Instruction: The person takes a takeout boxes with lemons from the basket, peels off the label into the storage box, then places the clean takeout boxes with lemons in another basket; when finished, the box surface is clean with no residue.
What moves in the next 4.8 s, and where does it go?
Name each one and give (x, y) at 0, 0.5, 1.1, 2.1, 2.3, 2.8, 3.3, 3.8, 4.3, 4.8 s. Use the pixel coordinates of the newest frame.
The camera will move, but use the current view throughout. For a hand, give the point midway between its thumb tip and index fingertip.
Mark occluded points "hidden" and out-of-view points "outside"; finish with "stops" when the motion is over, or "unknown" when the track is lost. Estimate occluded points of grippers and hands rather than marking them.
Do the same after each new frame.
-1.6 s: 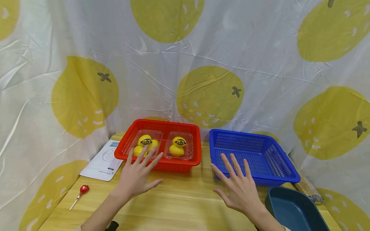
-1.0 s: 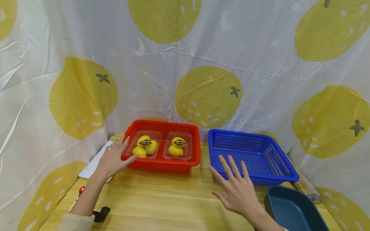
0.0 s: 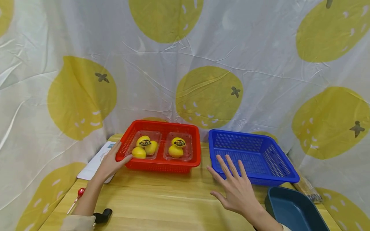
black and gold label sticker: (179, 143) (179, 143) (179, 143) (179, 143) (179, 143) (176, 143) (176, 143) (176, 142) (174, 144) (172, 141)
right hand: (205, 180) (199, 169) (188, 150) (174, 133) (175, 135) (176, 139) (174, 140) (176, 142) (175, 144) (173, 143)

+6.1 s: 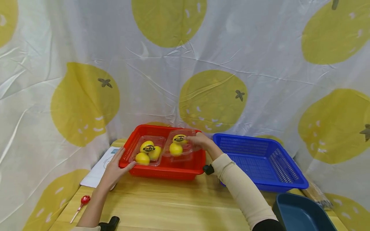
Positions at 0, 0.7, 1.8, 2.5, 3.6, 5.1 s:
clear plastic box with two lemons: (181, 142) (191, 145) (213, 172) (215, 195) (213, 216) (212, 215)
black and gold label sticker: (180, 139) (191, 139) (213, 166) (216, 189) (212, 211) (212, 211)
left hand: (125, 154) (125, 154) (125, 154) (125, 154) (124, 154) (141, 156)
right hand: (184, 141) (195, 141) (218, 169) (221, 191) (219, 212) (218, 215)

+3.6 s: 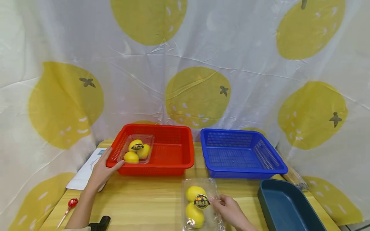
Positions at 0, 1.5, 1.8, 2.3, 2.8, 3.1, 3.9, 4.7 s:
left hand: (112, 154) (129, 154) (152, 168) (177, 182) (184, 188) stops
right hand: (208, 202) (207, 205) (207, 205) (207, 204) (207, 204) (207, 204) (211, 194) (198, 198)

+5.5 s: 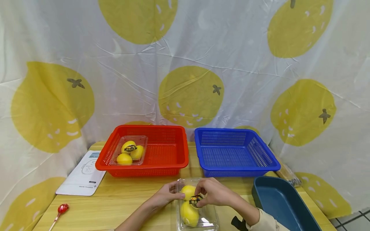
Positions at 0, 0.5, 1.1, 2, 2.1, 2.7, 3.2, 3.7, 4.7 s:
right hand: (192, 202) (192, 199) (192, 200) (192, 200) (193, 200) (194, 200) (194, 200) (196, 201) (198, 197)

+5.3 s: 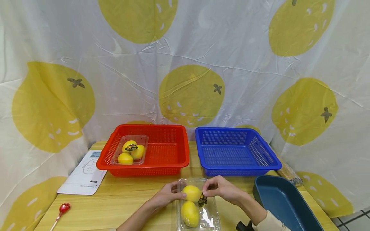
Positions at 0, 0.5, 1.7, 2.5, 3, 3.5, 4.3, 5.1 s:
black and gold label sticker: (202, 200) (202, 199) (244, 199) (273, 203) stops
right hand: (200, 196) (199, 195) (242, 199) (272, 203) (273, 205) (271, 206) (270, 206) (269, 202)

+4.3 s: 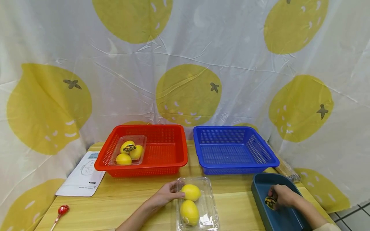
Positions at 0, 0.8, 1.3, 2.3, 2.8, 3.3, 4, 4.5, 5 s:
left hand: (180, 188) (180, 188) (180, 188) (181, 188) (180, 187) (180, 186) (182, 188) (180, 185) (193, 179)
right hand: (268, 203) (267, 199) (254, 189) (209, 190) (206, 195) (205, 195) (204, 199) stops

